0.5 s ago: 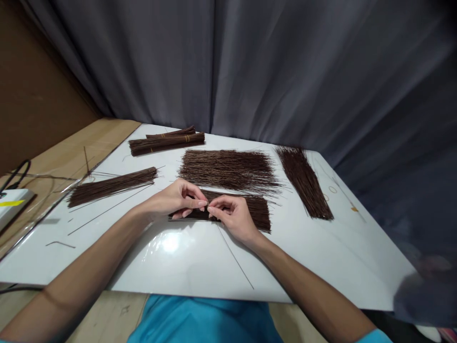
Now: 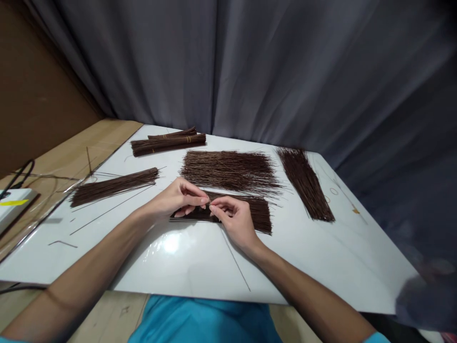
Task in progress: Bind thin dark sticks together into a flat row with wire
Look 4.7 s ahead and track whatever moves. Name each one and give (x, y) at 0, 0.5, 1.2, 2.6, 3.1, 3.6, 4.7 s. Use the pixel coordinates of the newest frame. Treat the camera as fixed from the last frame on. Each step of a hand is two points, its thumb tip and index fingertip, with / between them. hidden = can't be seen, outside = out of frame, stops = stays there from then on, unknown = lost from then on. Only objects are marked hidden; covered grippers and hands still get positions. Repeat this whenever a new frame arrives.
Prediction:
thin dark wire strand: (232, 253) (207, 201) (208, 201) hidden hidden hidden hidden
left hand: (208, 200)/(207, 204) (207, 193)/(204, 199) (207, 192)/(204, 200) (203, 196)/(206, 205) (202, 198)/(207, 201) (207, 205)/(209, 213) (214, 194)/(210, 202)
right hand: (209, 207)/(210, 206) (210, 206)/(207, 206) (211, 206)/(209, 206) (219, 204)/(211, 207) (210, 192)/(211, 202) (223, 192)/(219, 200) (219, 197)/(219, 201)

